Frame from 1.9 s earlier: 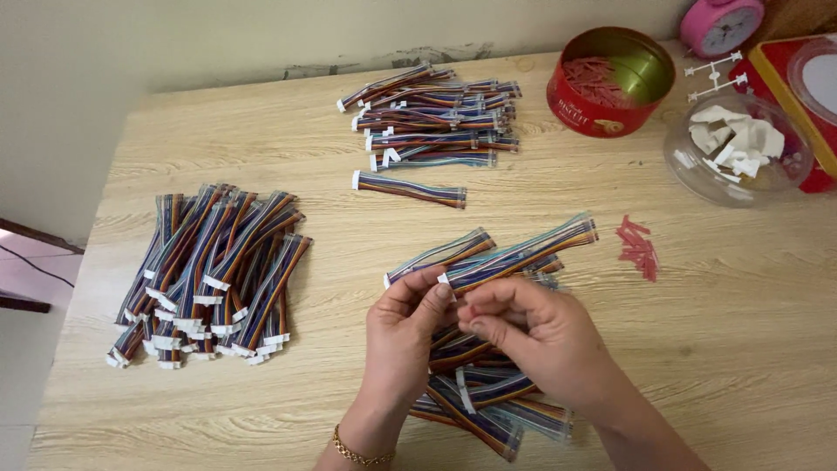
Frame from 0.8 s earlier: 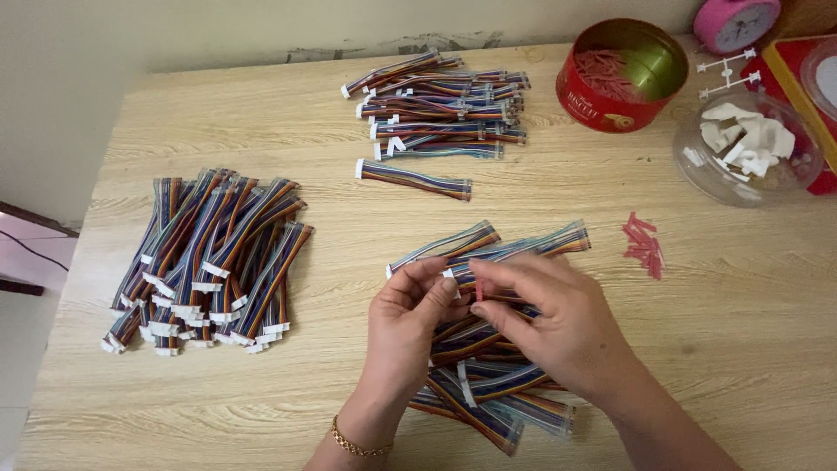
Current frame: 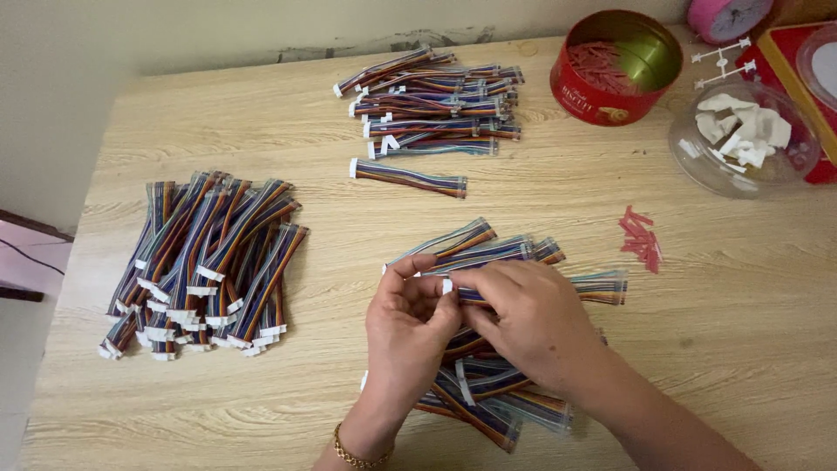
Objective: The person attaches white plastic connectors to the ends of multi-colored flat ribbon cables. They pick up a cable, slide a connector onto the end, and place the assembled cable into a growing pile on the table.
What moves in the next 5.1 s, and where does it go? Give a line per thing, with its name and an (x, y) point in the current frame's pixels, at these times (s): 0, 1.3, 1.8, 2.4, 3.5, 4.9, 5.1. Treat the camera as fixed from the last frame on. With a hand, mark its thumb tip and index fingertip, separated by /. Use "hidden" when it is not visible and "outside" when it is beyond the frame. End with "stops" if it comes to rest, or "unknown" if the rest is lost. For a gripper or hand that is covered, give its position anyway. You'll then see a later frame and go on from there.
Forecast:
multicolored ribbon cable with white connector: (536, 288) (532, 286) (524, 289) (512, 281) (473, 266) (462, 255) (462, 255)
multicolored ribbon cable with white connector: (408, 178) (408, 178) (408, 178) (408, 178) (510, 267) (553, 299) (521, 323)
left hand: (453, 294)/(436, 261) (454, 296)/(435, 262) (446, 289)/(440, 264) (434, 287)/(439, 274) (399, 276)/(405, 269) (440, 296)/(430, 263) (460, 310)/(463, 302)
right hand: (466, 317)/(458, 281) (467, 315)/(448, 282) (463, 315)/(446, 277) (445, 300)/(431, 266) (429, 269)/(441, 266) (496, 305)/(503, 310) (498, 311)/(497, 303)

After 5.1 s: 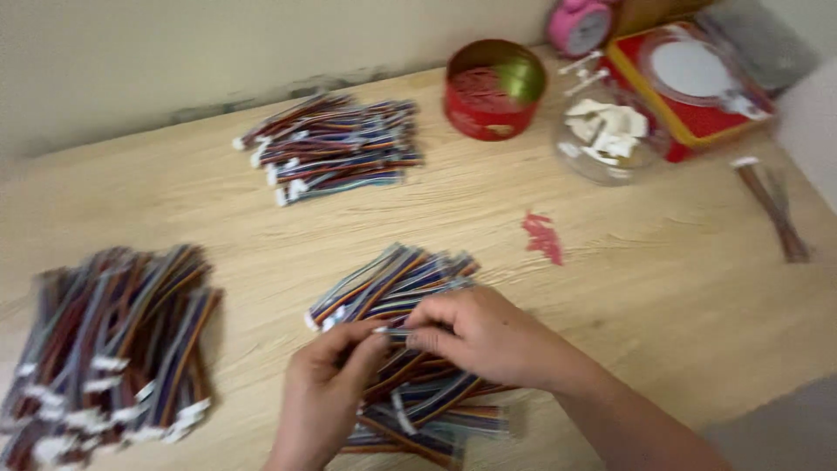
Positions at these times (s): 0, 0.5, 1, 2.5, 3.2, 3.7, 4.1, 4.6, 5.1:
multicolored ribbon cable with white connector: (445, 343) (404, 303) (404, 289) (409, 290) (412, 287) (397, 282) (410, 291) (453, 316) (449, 327)
small red plastic strip: hidden hidden hidden (389, 347) (376, 336) (387, 323) (380, 320) (372, 337) hidden
left hand: (385, 342)/(389, 332) (340, 333)/(345, 327) (340, 335)/(350, 323) (355, 335)/(363, 324) (355, 330)/(364, 323) (357, 333)/(363, 318) (354, 331)/(353, 311) (367, 339)/(362, 314) (375, 336)/(363, 312)
right hand: (417, 336)/(418, 328) (533, 253)/(534, 250) (553, 221)/(550, 226) (402, 319)/(388, 330) (399, 339)/(391, 331) (395, 329)/(375, 319) (388, 334)/(378, 297) (380, 359)/(367, 323) (385, 367)/(363, 326)

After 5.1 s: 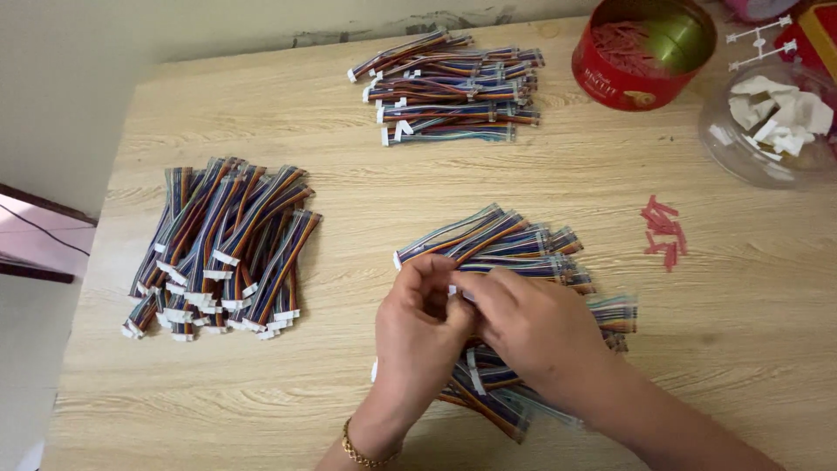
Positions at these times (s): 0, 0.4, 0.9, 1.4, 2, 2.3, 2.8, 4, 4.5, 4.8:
multicolored ribbon cable with white connector: (547, 304) (544, 302) (537, 299) (534, 302) (540, 298) (542, 297) (515, 304) (484, 239) (514, 276) (516, 273)
multicolored ribbon cable with white connector: hidden hidden hidden hidden hidden hidden hidden (554, 243) (554, 279) (538, 281)
left hand: (463, 295)/(453, 269) (458, 293)/(430, 255) (459, 290)/(440, 265) (456, 293)/(438, 266) (454, 289)/(448, 265) (462, 293)/(450, 264) (415, 289)/(421, 268) (400, 256)/(408, 235) (430, 297)/(437, 277) (422, 295)/(430, 275)
right hand: (473, 329)/(459, 283) (475, 325)/(464, 284) (468, 322)/(458, 282) (471, 322)/(453, 282) (474, 320)/(465, 282) (468, 322)/(457, 286) (402, 142)/(401, 135) (470, 257)/(487, 252) (460, 308)/(486, 304) (450, 303)/(472, 298)

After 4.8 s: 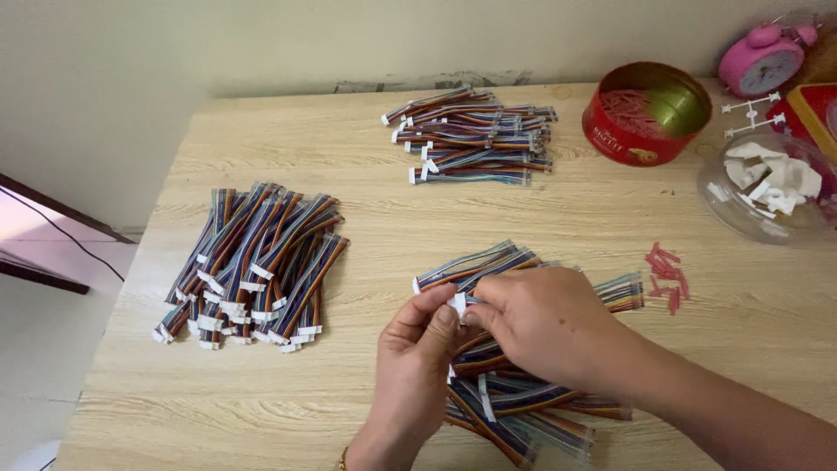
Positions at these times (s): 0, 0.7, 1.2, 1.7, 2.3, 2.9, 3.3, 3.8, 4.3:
multicolored ribbon cable with white connector: (530, 298) (506, 347) (506, 347) (506, 347) (506, 347) (506, 347) (506, 347) (506, 347) hidden
multicolored ribbon cable with white connector: (552, 300) (654, 321) (720, 297) (719, 314) (724, 298) (708, 300) (691, 309) (611, 325) (548, 321)
multicolored ribbon cable with white connector: hidden (471, 157) (478, 119) (468, 251) (492, 278) (506, 283) (495, 284) (521, 297) (530, 277)
left hand: (446, 309)/(453, 292) (433, 173)/(421, 146) (428, 125)/(422, 121) (408, 281)/(407, 267) (433, 307)/(432, 295) (437, 303)/(440, 291) (435, 307)/(439, 294) (459, 304)/(463, 291) (463, 306)/(465, 292)
right hand: (473, 314)/(492, 312) (615, 328)/(615, 305) (666, 276)/(680, 277) (643, 284)/(654, 282) (670, 272)/(686, 274) (656, 280)/(662, 279) (629, 270)/(642, 273) (554, 317)/(543, 292) (499, 309)/(496, 303)

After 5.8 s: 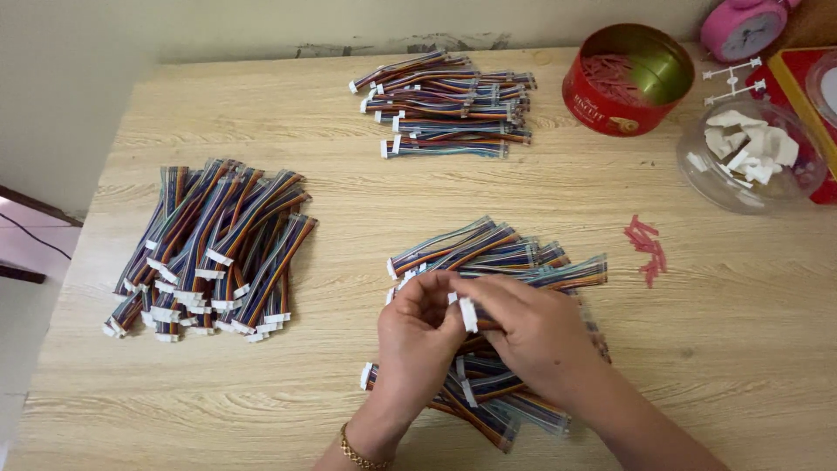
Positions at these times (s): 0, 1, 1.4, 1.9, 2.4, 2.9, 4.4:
multicolored ribbon cable with white connector: (536, 330) (562, 334) (550, 334) (552, 331) (551, 330) stops
multicolored ribbon cable with white connector: (530, 281) (546, 294) (524, 296) (532, 289) (528, 289) (524, 289) (532, 284)
left hand: (462, 301)/(462, 279) (469, 320)/(456, 281) (472, 312)/(457, 284) (470, 310)/(452, 281) (467, 307)/(446, 273) (468, 303)/(456, 275) (472, 307)/(458, 277)
right hand: (480, 335)/(456, 285) (503, 352)/(473, 302) (484, 350)/(473, 297) (496, 343)/(467, 303) (486, 350)/(471, 298) (483, 338)/(472, 292) (495, 337)/(475, 294)

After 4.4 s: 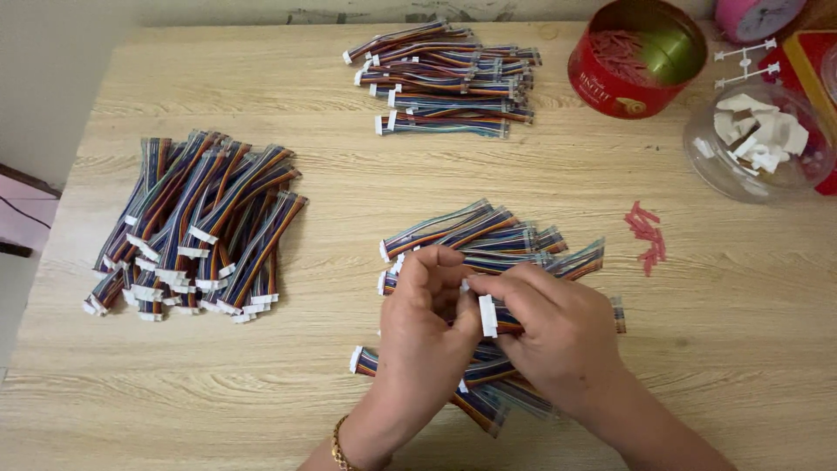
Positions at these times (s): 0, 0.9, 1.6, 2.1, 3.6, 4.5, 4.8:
multicolored ribbon cable with white connector: (555, 315) (578, 310) (606, 299) (573, 307) (716, 272) (666, 317) (610, 337)
multicolored ribbon cable with white connector: (539, 272) (522, 266) (533, 255) (507, 256) hidden hidden hidden
multicolored ribbon cable with white connector: hidden hidden hidden hidden (492, 311) (513, 312) (500, 291)
left hand: (474, 294)/(461, 263) (450, 276)/(458, 262) (473, 300)/(477, 287) (443, 281)/(448, 263) (413, 294)/(421, 289) (417, 284)/(426, 278) (420, 278)/(426, 275)
right hand: (498, 326)/(479, 281) (501, 327)/(515, 272) (500, 322)/(536, 311) (495, 307)/(503, 296) (654, 261)/(646, 242) (610, 301)/(601, 293) (578, 327)/(557, 308)

